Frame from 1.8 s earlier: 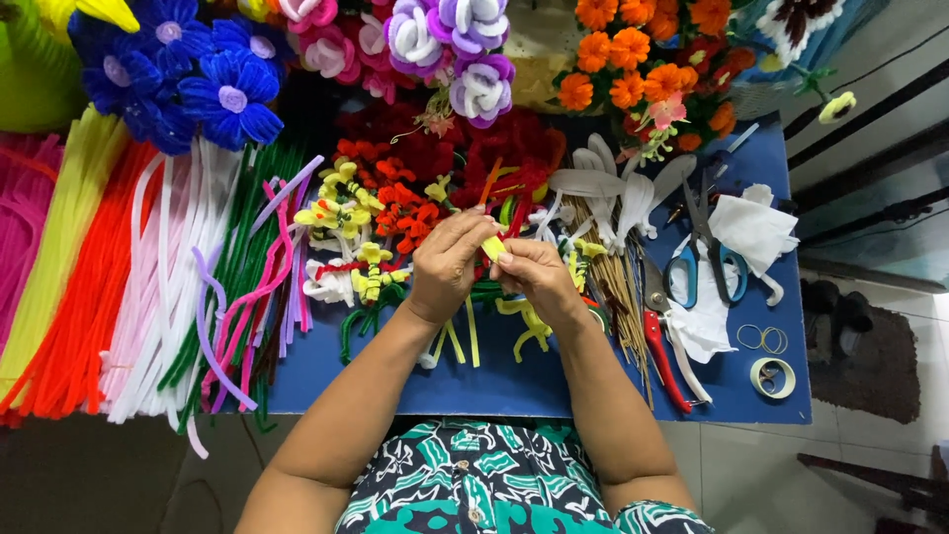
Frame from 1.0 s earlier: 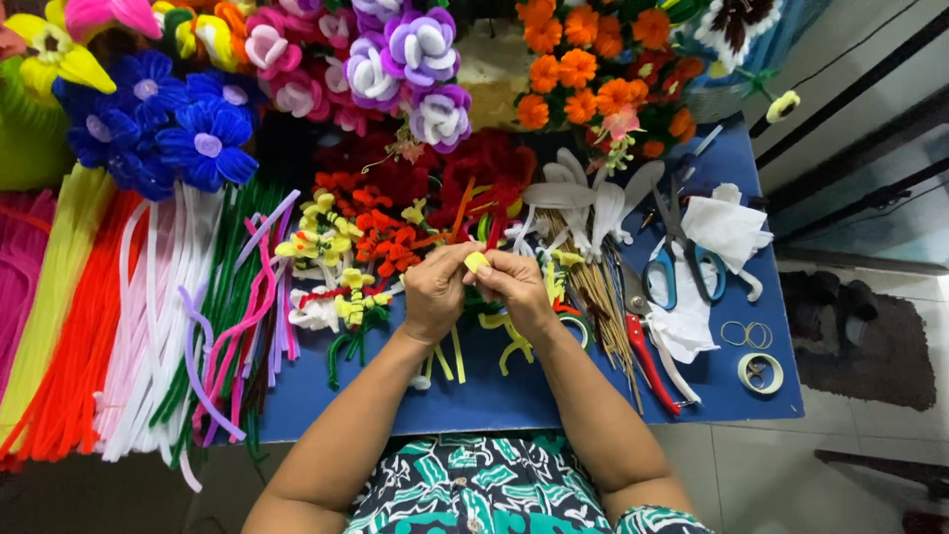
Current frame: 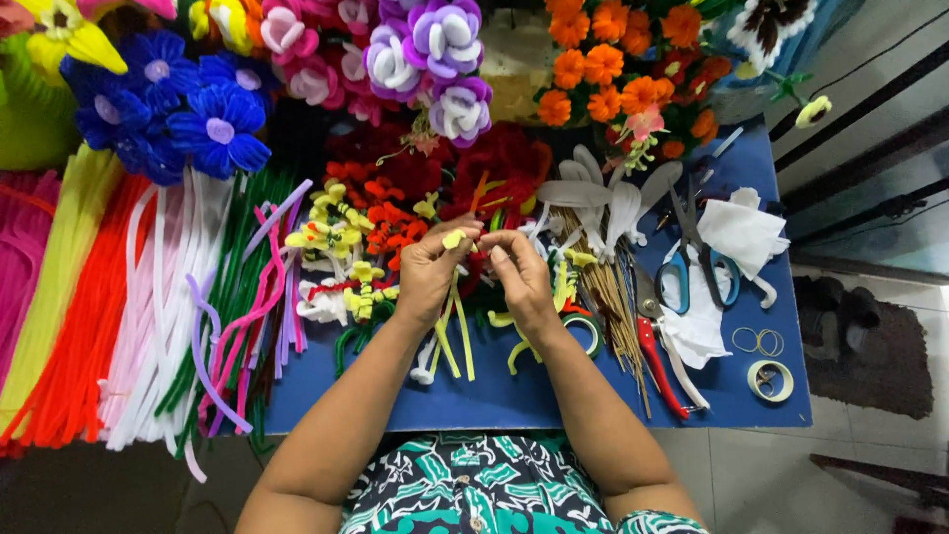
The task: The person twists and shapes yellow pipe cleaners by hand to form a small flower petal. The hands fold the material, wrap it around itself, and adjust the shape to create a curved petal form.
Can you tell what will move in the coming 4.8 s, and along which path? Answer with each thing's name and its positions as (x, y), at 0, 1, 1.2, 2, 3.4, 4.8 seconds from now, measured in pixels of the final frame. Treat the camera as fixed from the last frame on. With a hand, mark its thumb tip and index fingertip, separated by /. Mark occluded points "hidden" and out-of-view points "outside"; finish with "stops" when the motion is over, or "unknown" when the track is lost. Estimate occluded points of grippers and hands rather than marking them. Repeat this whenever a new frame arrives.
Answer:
yellow pipe cleaner petal: (455, 239) (466, 234) (465, 231) (501, 260) (502, 247) (500, 244)
left hand: (473, 235)/(479, 227) (486, 245)/(490, 236) (486, 247)/(495, 242) (507, 283)/(520, 284) (507, 269)/(512, 283) (496, 260)/(511, 256)
right hand: (500, 245)/(484, 238) (490, 251)/(489, 269) (486, 259)/(487, 270) (510, 250)/(472, 241) (495, 251)/(478, 251) (501, 243)/(501, 255)

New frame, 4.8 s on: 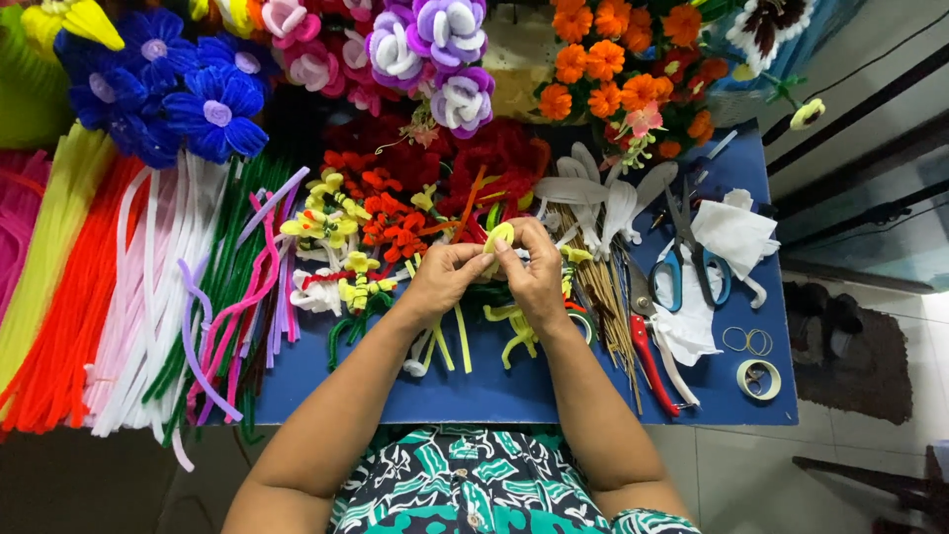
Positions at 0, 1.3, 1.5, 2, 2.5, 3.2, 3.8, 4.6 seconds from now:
yellow pipe cleaner petal: (498, 237) (500, 254) (499, 254) (503, 251) (502, 257) (501, 256) (502, 248) (466, 221)
left hand: (494, 254)/(508, 250) (495, 273)/(501, 284) (496, 273)/(503, 283) (502, 276)/(508, 280) (503, 277)/(513, 278) (503, 276)/(511, 281) (499, 268)/(508, 280) (485, 236)/(493, 227)
right hand: (499, 236)/(499, 248) (505, 253)/(489, 248) (505, 250)/(490, 247) (496, 242)/(466, 231) (507, 239)/(471, 230) (498, 242)/(473, 245) (482, 254)/(466, 249) (482, 252)/(466, 245)

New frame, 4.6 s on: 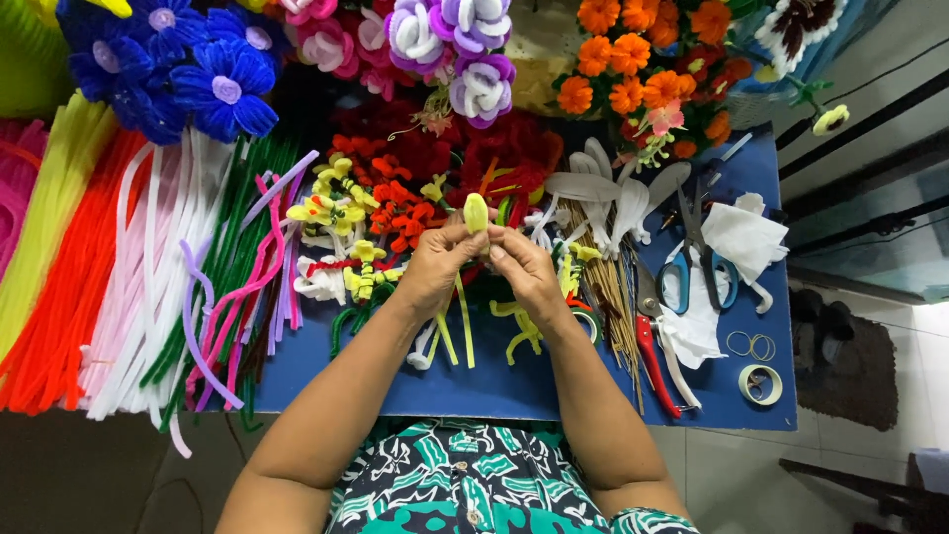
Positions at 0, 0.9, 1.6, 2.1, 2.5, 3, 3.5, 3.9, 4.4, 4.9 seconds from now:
yellow pipe cleaner petal: (476, 215) (480, 224) (443, 200) (443, 200) (434, 197) (441, 199) (433, 196) (450, 203) (463, 209) (465, 212)
left hand: (494, 231)/(503, 223) (495, 243)/(496, 236) (462, 211)/(462, 201) (461, 210)/(460, 202) (454, 204)/(453, 199) (463, 206)/(463, 200) (454, 205)/(457, 203) (467, 213)/(469, 216) (483, 221)/(485, 222) (488, 226)/(488, 229)
right hand: (490, 248)/(474, 240) (499, 249)/(488, 254) (495, 247)/(482, 215) (495, 246)/(482, 218) (490, 251)/(475, 222) (497, 247)/(484, 218) (475, 255)/(467, 219) (487, 250)/(481, 228) (497, 242)/(492, 243) (501, 241)/(494, 246)

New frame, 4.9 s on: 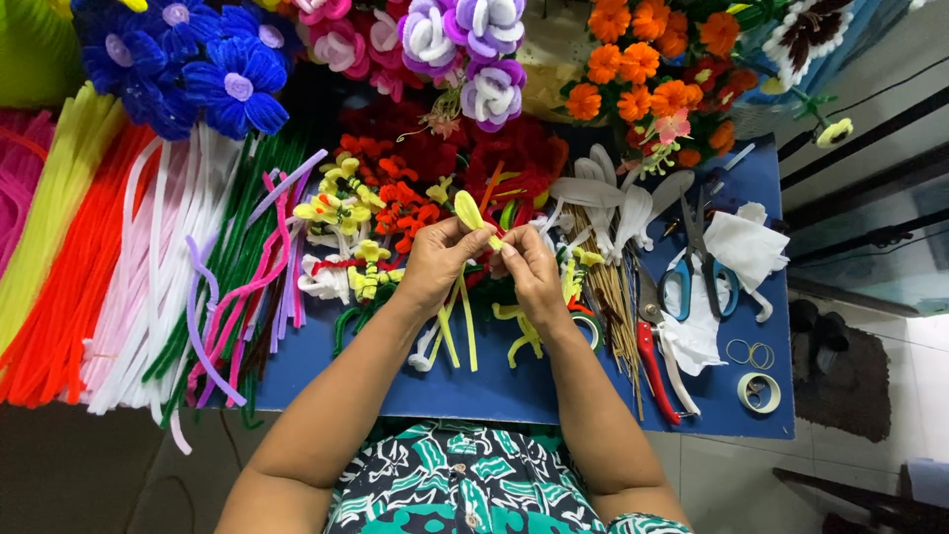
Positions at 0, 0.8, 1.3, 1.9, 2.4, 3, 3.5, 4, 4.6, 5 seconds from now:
left hand: (495, 229)/(494, 232) (497, 229)/(494, 234) (491, 225)/(489, 227) (493, 226)/(493, 233) (492, 223)/(489, 232) (489, 224)/(486, 232) (493, 230)/(492, 222) (506, 242)/(504, 241) stops
right hand: (507, 245)/(499, 250) (511, 243)/(503, 247) (500, 249)/(494, 253) (512, 245)/(503, 248) (504, 246)/(496, 247) (486, 256)/(486, 259) (490, 256)/(484, 257) (514, 242)/(511, 251) stops

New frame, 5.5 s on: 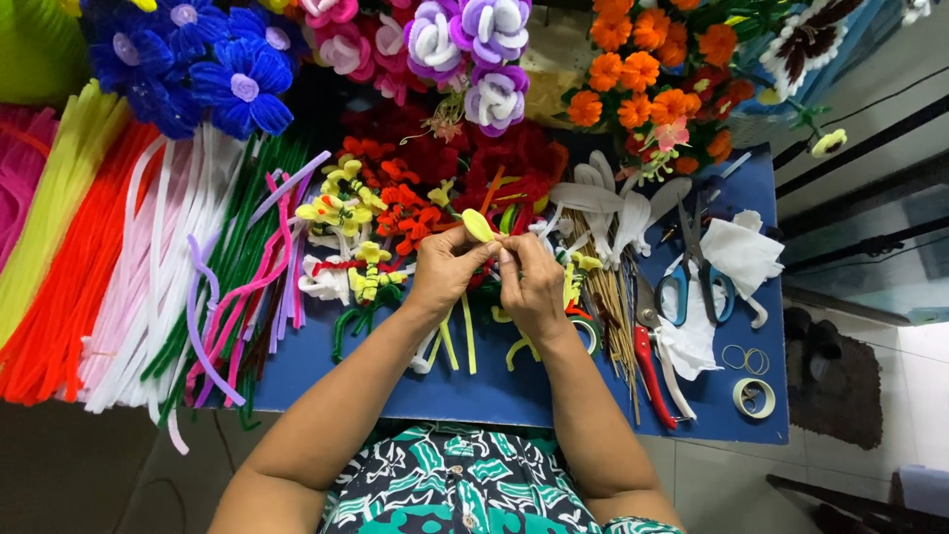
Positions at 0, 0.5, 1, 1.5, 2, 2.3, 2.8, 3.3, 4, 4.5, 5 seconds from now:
yellow pipe cleaner petal: (479, 227) (485, 225) (482, 225) (474, 228) (476, 229) (480, 229) (478, 227) (476, 216) (508, 229) (512, 236) (511, 238)
left hand: (504, 242)/(502, 234) (506, 241)/(504, 238) (502, 242)/(500, 240) (499, 240)/(496, 239) (503, 242)/(500, 239) (504, 243)/(501, 239) (506, 242)/(504, 239) (493, 229)/(501, 237) (504, 247)/(512, 251) stops

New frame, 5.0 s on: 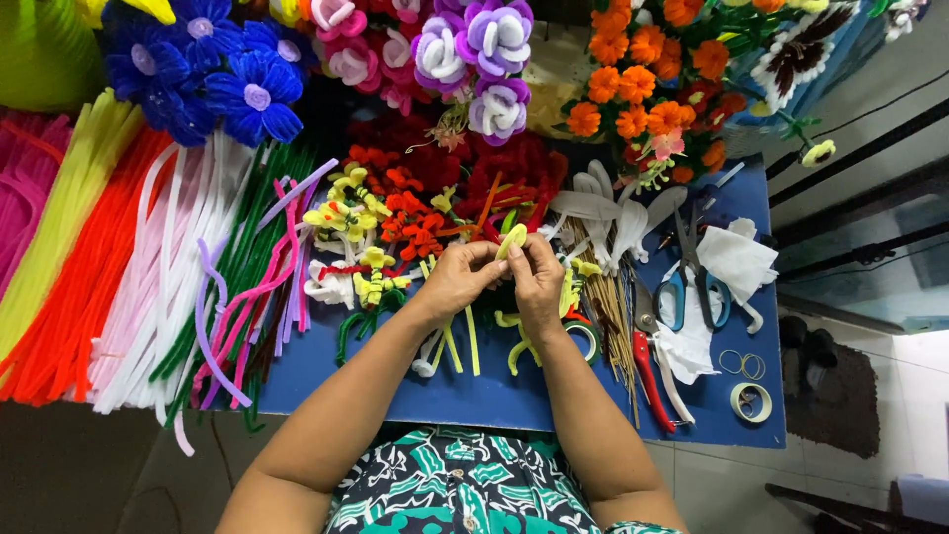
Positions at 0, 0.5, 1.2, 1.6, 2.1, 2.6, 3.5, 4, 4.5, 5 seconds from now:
left hand: (511, 261)/(518, 258) (503, 274)/(509, 270) (501, 273)/(512, 266) (500, 273)/(513, 266) (499, 273)/(512, 267) (501, 273)/(512, 267) (503, 270)/(506, 278) (502, 273)/(503, 280) (503, 269)/(501, 279) (500, 273)/(510, 269)

